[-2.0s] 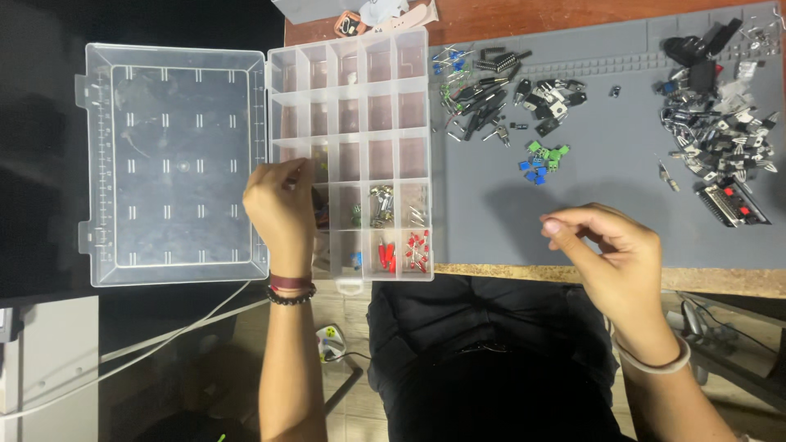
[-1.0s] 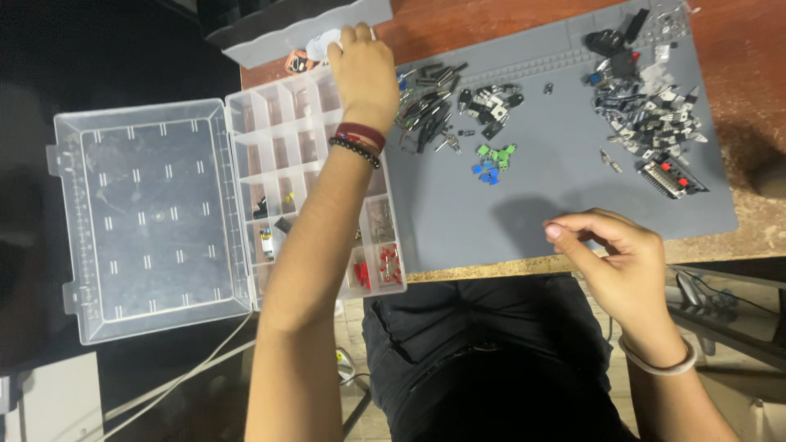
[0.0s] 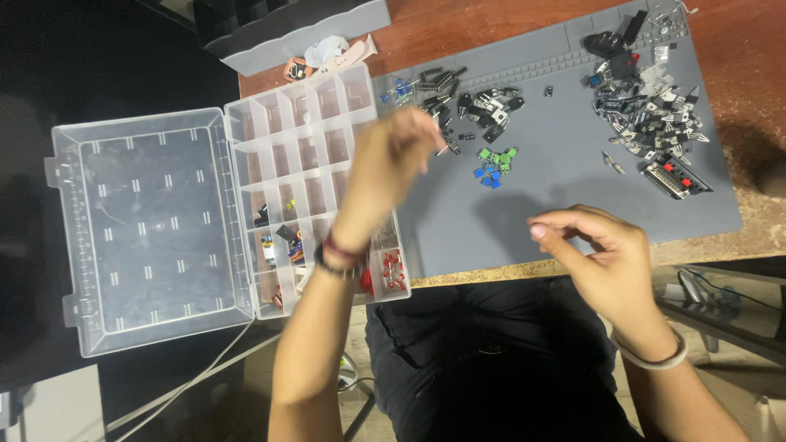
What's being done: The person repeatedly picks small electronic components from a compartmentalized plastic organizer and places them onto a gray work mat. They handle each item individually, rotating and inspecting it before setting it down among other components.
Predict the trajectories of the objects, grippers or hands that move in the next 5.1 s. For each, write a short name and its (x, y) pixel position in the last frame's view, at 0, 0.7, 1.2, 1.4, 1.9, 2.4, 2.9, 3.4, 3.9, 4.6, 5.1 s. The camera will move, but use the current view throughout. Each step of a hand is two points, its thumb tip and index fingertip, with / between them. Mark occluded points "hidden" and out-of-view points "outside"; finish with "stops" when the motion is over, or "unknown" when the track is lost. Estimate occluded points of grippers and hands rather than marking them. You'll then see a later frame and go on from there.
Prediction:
blue LED with wire leads: hidden (457, 259) (455, 256) (465, 259) (478, 276) hidden hidden hidden (474, 269) (489, 246) (468, 252)
left hand: (427, 135)/(439, 138) (450, 251)/(450, 244) (461, 258)/(457, 250) (461, 266)/(461, 260) (461, 272)/(471, 268) (466, 276)/(466, 262) (461, 271)/(461, 263) (447, 284)/(456, 280) (452, 269)/(460, 263) (441, 265)/(443, 252) (445, 264)/(442, 252)
right hand: (535, 230)/(532, 226) (449, 267)/(450, 246) (462, 248)/(458, 252) (468, 252)/(467, 258) (475, 277)/(477, 273) (479, 266)/(478, 260) (474, 262)/(476, 266) (470, 276)/(470, 279) (456, 277)/(453, 259) (479, 249)/(473, 248) (454, 259)/(449, 250)

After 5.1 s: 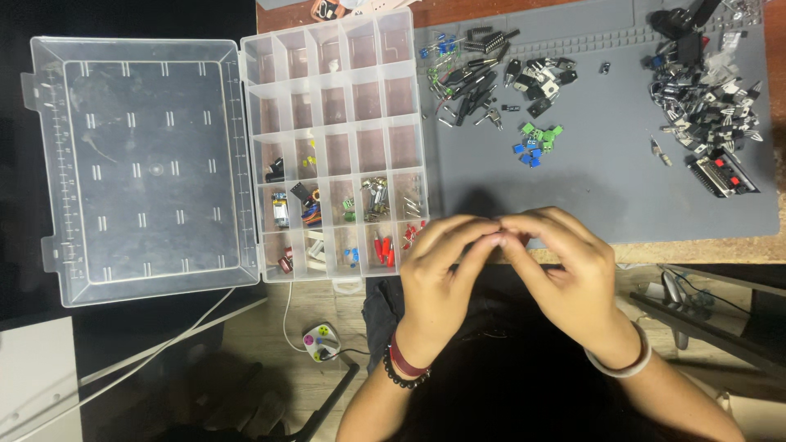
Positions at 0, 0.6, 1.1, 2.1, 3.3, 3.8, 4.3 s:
blue LED with wire leads: (521, 227) (494, 233) hidden hidden (491, 250) (486, 237) (481, 226)
left hand: (496, 238)/(496, 225) (486, 235)/(492, 227) (493, 248)/(502, 240) (494, 241)/(500, 237) (497, 254)/(495, 249) (471, 265)/(472, 266) (478, 230)/(478, 223)
right hand: (502, 233)/(500, 223) (500, 231)/(499, 229) (518, 241)/(502, 242) (516, 244)/(513, 237) (507, 249)/(505, 245) (486, 265)/(485, 270) (497, 226)/(498, 230)

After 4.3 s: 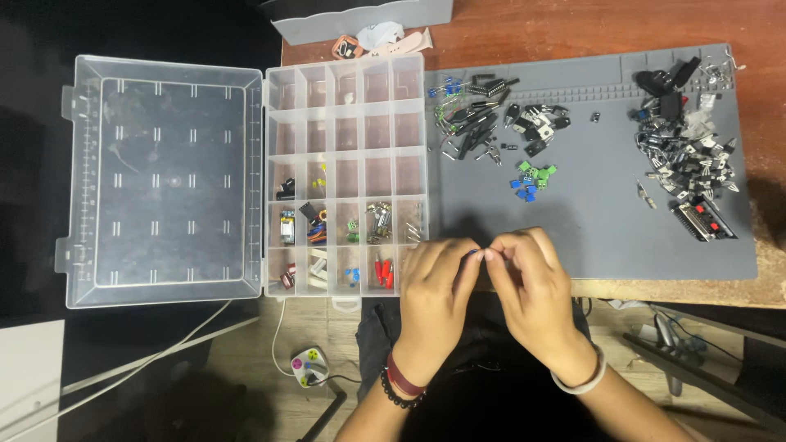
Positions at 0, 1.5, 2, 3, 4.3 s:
blue LED with wire leads: (479, 252) hidden hidden hidden (347, 192)
left hand: (476, 255)/(476, 249) (485, 266)/(485, 256) (477, 250)/(484, 246) (326, 167)/(328, 163) (428, 155)/(429, 156)
right hand: (493, 253)/(494, 257) (502, 247)/(498, 249) (499, 244)/(490, 248) (550, 229)/(553, 230) (570, 244)/(571, 248)

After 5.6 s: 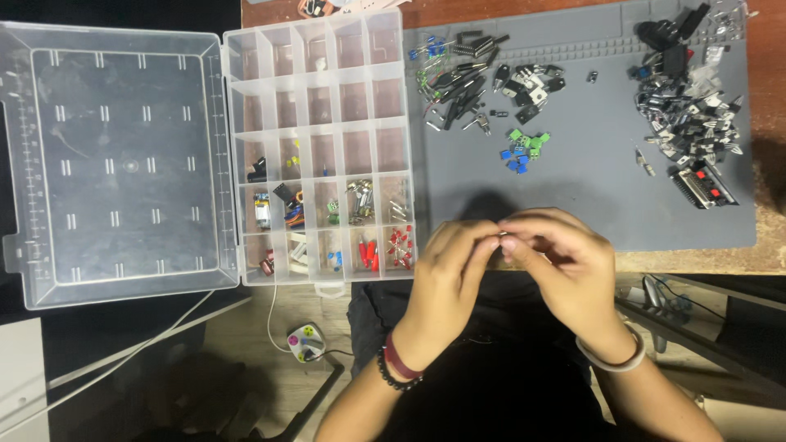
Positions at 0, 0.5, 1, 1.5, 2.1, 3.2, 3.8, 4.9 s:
small LED with thin wire leads: (502, 235) (478, 231) (481, 238) (485, 240) hidden hidden hidden (480, 210)
left hand: (495, 240)/(501, 232) (472, 234)/(479, 224) (470, 236)/(481, 245) (478, 241)/(482, 257) (471, 264)/(481, 250) (398, 207)/(391, 192) (443, 212)/(437, 207) (475, 211)/(479, 220)
right hand: (505, 239)/(501, 226) (493, 230)/(485, 230) (489, 231)/(488, 235) (496, 236)/(484, 240) (495, 234)/(476, 263) (472, 136)/(463, 124) (523, 128)/(520, 102) (486, 204)/(482, 202)

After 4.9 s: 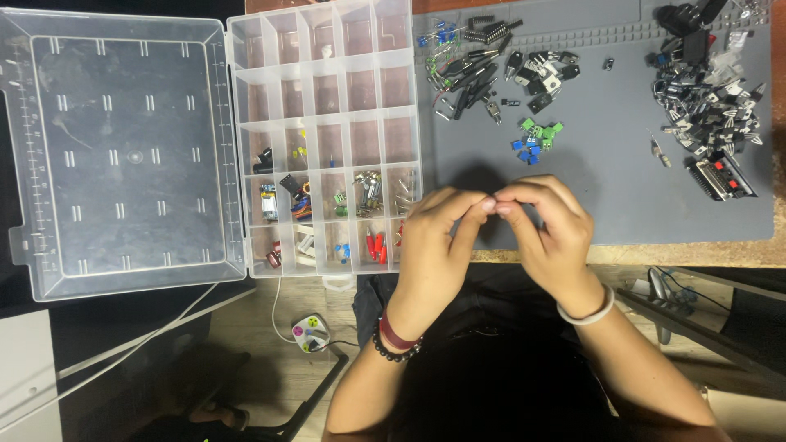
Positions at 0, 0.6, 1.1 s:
small LED with thin wire leads: (495, 201) (510, 197) (503, 190)
left hand: (491, 202)/(494, 212) (507, 213)/(509, 193) (494, 209)/(503, 186)
right hand: (501, 196)/(497, 193) (516, 187)/(505, 209) (507, 194)/(500, 206)

